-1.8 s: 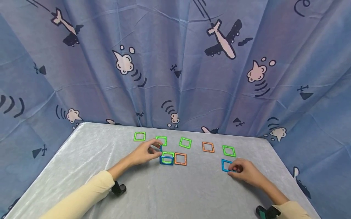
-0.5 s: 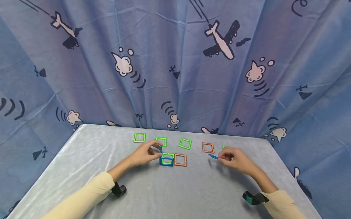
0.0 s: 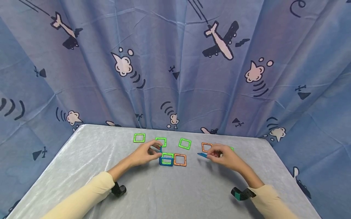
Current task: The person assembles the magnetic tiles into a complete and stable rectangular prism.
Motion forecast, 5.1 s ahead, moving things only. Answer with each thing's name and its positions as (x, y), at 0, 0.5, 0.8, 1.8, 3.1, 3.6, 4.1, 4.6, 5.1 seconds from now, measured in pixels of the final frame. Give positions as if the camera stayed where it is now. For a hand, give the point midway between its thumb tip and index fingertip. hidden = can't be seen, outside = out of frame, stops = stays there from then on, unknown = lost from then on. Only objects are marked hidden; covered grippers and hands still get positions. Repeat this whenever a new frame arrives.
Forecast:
blue square magnetic tile: (203, 156) (195, 157) (192, 158) (189, 162) (180, 162) stops
right hand: (213, 156) (205, 156) (201, 156) (196, 159) (188, 159) stops

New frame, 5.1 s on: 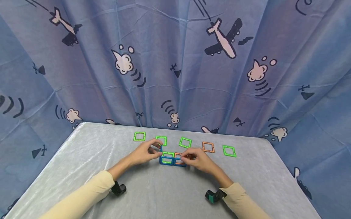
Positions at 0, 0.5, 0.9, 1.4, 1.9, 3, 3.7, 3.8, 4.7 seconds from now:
blue square magnetic tile: (179, 162) (180, 162) (180, 162) (180, 162) (181, 162) (178, 166) (173, 171) (172, 172) (164, 173)
multicolored magnetic tile assembly: (171, 158) (171, 158) (171, 158) (171, 158) (172, 158) (172, 160) (172, 163) stops
right hand: (187, 159) (188, 160) (192, 160) (195, 156) (191, 156) (191, 163) (191, 173) (190, 175) (185, 182)

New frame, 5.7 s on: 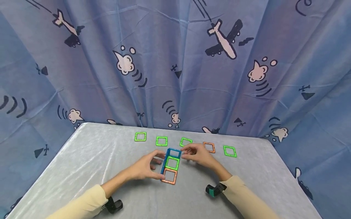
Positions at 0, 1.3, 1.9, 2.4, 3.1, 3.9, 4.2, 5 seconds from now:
blue square magnetic tile: (163, 170) (166, 159) (172, 157) stops
multicolored magnetic tile assembly: (171, 165) (175, 164) (179, 164) stops
left hand: (172, 163) (170, 158) (174, 154) (173, 153) (169, 154) (157, 145) (152, 140) (147, 141)
right hand: (187, 153) (196, 167) (199, 171) (199, 171) (203, 168) (199, 170) stops

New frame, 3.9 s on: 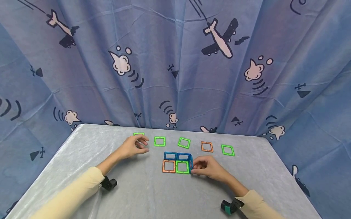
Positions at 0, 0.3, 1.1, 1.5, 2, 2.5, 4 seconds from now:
green and red square magnetic tile: (138, 136) (138, 136) (138, 137) (138, 138) (138, 138) (136, 139) (149, 152)
left hand: (154, 145) (149, 141) (145, 141) (144, 141) (143, 139) (142, 135) (154, 149)

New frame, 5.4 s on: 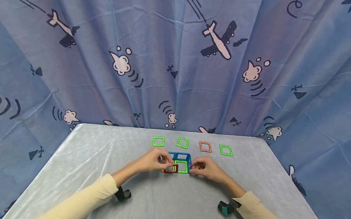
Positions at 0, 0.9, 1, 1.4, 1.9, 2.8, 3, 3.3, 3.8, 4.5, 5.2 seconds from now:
green and red square magnetic tile: (171, 168) (180, 172) (181, 172) stops
left hand: (177, 165) (188, 169) (188, 169) (189, 169) (189, 168) (184, 168) (184, 168) (184, 169) (185, 169) (185, 169) (177, 166)

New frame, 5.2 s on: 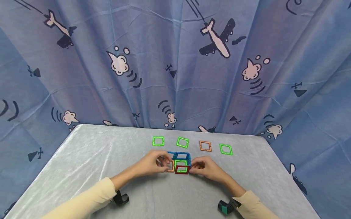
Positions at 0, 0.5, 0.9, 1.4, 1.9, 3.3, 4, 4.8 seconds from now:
green square magnetic tile: (159, 141) (159, 141) (159, 141) (159, 141) (159, 141) (158, 141) (153, 140) (147, 145)
left hand: (176, 166) (161, 159) (153, 151) (155, 146) (163, 143) (165, 146) (160, 141) (153, 142)

